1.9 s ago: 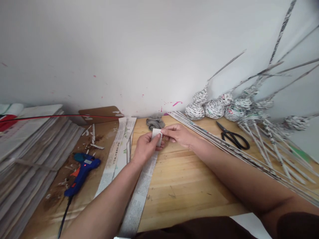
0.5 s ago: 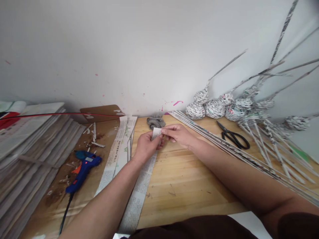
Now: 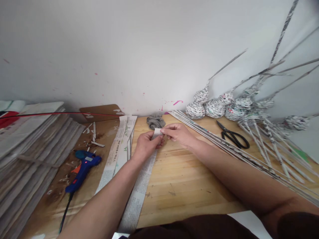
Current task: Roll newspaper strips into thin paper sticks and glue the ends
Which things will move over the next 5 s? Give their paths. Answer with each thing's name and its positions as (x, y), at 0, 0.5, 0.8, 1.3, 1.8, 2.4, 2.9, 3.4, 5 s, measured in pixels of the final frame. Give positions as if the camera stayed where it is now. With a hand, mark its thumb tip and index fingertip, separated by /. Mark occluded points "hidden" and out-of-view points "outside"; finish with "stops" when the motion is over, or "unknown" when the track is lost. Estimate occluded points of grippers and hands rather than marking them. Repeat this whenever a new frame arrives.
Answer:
left hand: (164, 135)/(164, 137) (165, 135)/(164, 138) (165, 136)/(164, 138) (164, 134)/(163, 137) (165, 138)/(164, 138) (163, 138)/(163, 140) (164, 138)/(164, 140) (165, 135)/(164, 139) (160, 130)/(160, 132)
right hand: (161, 130)/(161, 132) (161, 130)/(161, 132) (161, 130)/(162, 132) (161, 129)/(161, 132) (161, 130)/(162, 133) (161, 130)/(162, 133) (160, 130)/(162, 133) (160, 130)/(158, 132) (157, 140)/(150, 142)

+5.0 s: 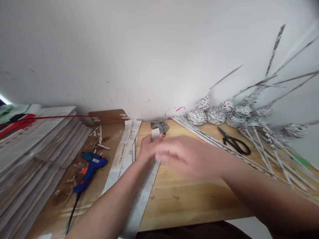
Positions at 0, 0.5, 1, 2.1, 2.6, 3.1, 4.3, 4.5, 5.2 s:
left hand: (164, 134)/(163, 137) (167, 136)/(166, 137) (165, 133)/(169, 138) (169, 138)/(170, 143) (173, 142)/(172, 144) (171, 139)/(170, 143) stops

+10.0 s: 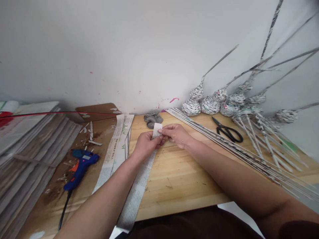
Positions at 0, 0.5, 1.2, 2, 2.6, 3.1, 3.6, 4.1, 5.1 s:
left hand: (165, 136)/(164, 139) (166, 136)/(165, 138) (167, 135)/(165, 137) (163, 132)/(163, 135) (162, 130)/(163, 134) (162, 131)/(163, 135) (161, 131)/(164, 136) (165, 137)/(162, 136) (166, 136)/(165, 140)

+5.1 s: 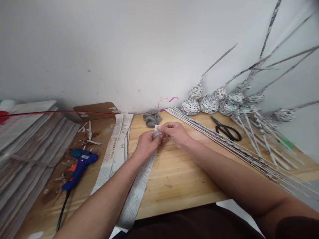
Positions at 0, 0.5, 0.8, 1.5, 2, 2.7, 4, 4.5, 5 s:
left hand: (165, 135)/(164, 139) (164, 133)/(163, 138) (161, 129)/(164, 135) (162, 139)/(164, 137) (162, 131)/(163, 136) (157, 132)/(158, 131) (158, 132)/(160, 124) (159, 132)/(162, 124) (161, 134)/(158, 119)

